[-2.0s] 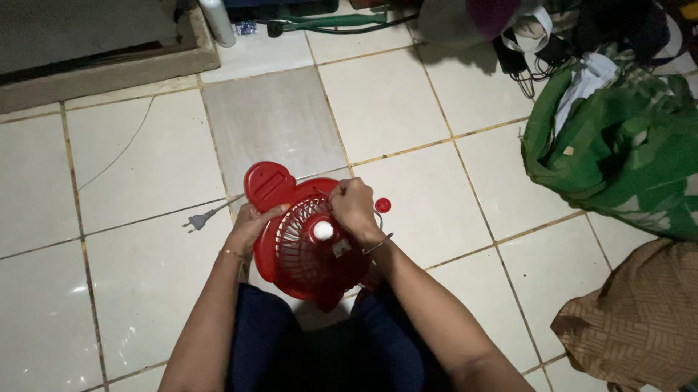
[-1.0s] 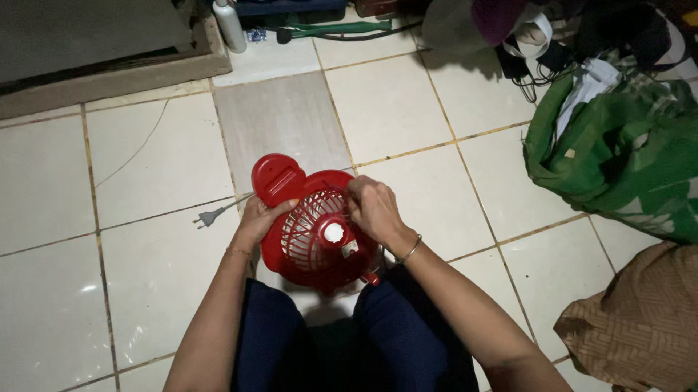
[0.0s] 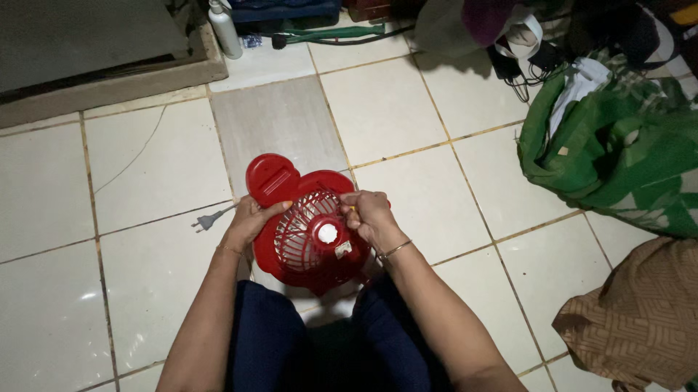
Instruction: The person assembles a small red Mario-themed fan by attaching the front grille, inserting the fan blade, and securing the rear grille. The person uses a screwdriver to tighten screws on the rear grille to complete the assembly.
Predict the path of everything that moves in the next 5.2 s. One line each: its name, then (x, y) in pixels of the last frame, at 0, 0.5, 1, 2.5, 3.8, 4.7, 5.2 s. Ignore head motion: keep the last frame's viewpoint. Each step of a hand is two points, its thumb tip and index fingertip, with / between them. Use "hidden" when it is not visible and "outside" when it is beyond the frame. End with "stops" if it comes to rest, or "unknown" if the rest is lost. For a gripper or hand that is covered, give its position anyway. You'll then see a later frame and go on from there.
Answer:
small red fan: (313, 229) (313, 227) (312, 226) (313, 225) (306, 221) (313, 220) (328, 215)
screwdriver with yellow handle: (346, 204) (338, 196) (334, 194) (342, 190) (333, 182) (342, 184) (369, 202)
left hand: (289, 206)/(285, 205) (289, 201)/(285, 189) (287, 202)/(285, 193) (289, 199)/(284, 189) (282, 187)/(281, 184) (293, 186)/(290, 177) (325, 179)/(315, 164)
right hand: (348, 197)/(343, 200) (353, 203)/(344, 196) (342, 195)/(337, 196) (347, 194)/(346, 191) (340, 185)/(338, 186) (345, 187)/(346, 186) (372, 206)/(369, 203)

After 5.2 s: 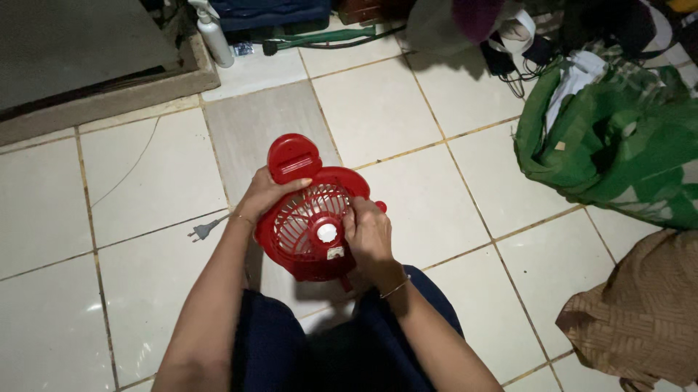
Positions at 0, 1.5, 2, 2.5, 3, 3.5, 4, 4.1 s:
screwdriver with yellow handle: (350, 206) (355, 217) (361, 224) (350, 218) (361, 218) stops
left hand: (307, 185)/(299, 171) (311, 197)/(306, 172) stops
right hand: (352, 210)/(350, 207) (360, 228)/(361, 216) (359, 218)/(356, 215) (354, 230)/(354, 217) (364, 214)/(357, 210) (357, 221)/(357, 213) (363, 213)/(355, 209) (363, 212)/(355, 208)

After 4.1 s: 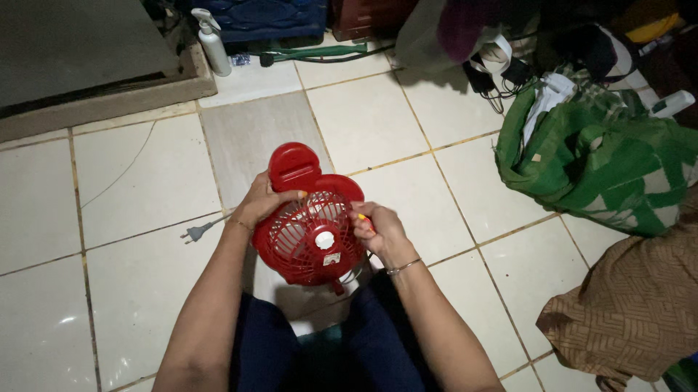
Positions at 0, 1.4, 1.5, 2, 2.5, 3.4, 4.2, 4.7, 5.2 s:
screwdriver with yellow handle: (358, 216) (365, 218) (365, 219) (356, 211) (360, 216) (336, 195) (342, 190) (342, 186) (373, 162)
left hand: (305, 196)/(300, 171) (310, 198)/(306, 174) (311, 199)/(307, 174) (309, 199)/(303, 177) (306, 196)/(299, 177) (289, 187)/(285, 185) (285, 216)/(287, 202) (282, 221)/(282, 205) (272, 205)/(272, 195)
right hand: (359, 211)/(351, 207) (368, 212)/(362, 210) (364, 213)/(360, 211) (357, 216)/(356, 210) (365, 209)/(356, 212) (316, 220)/(335, 194) (321, 210)/(337, 191) (326, 203)/(340, 193) (372, 168)/(372, 169)

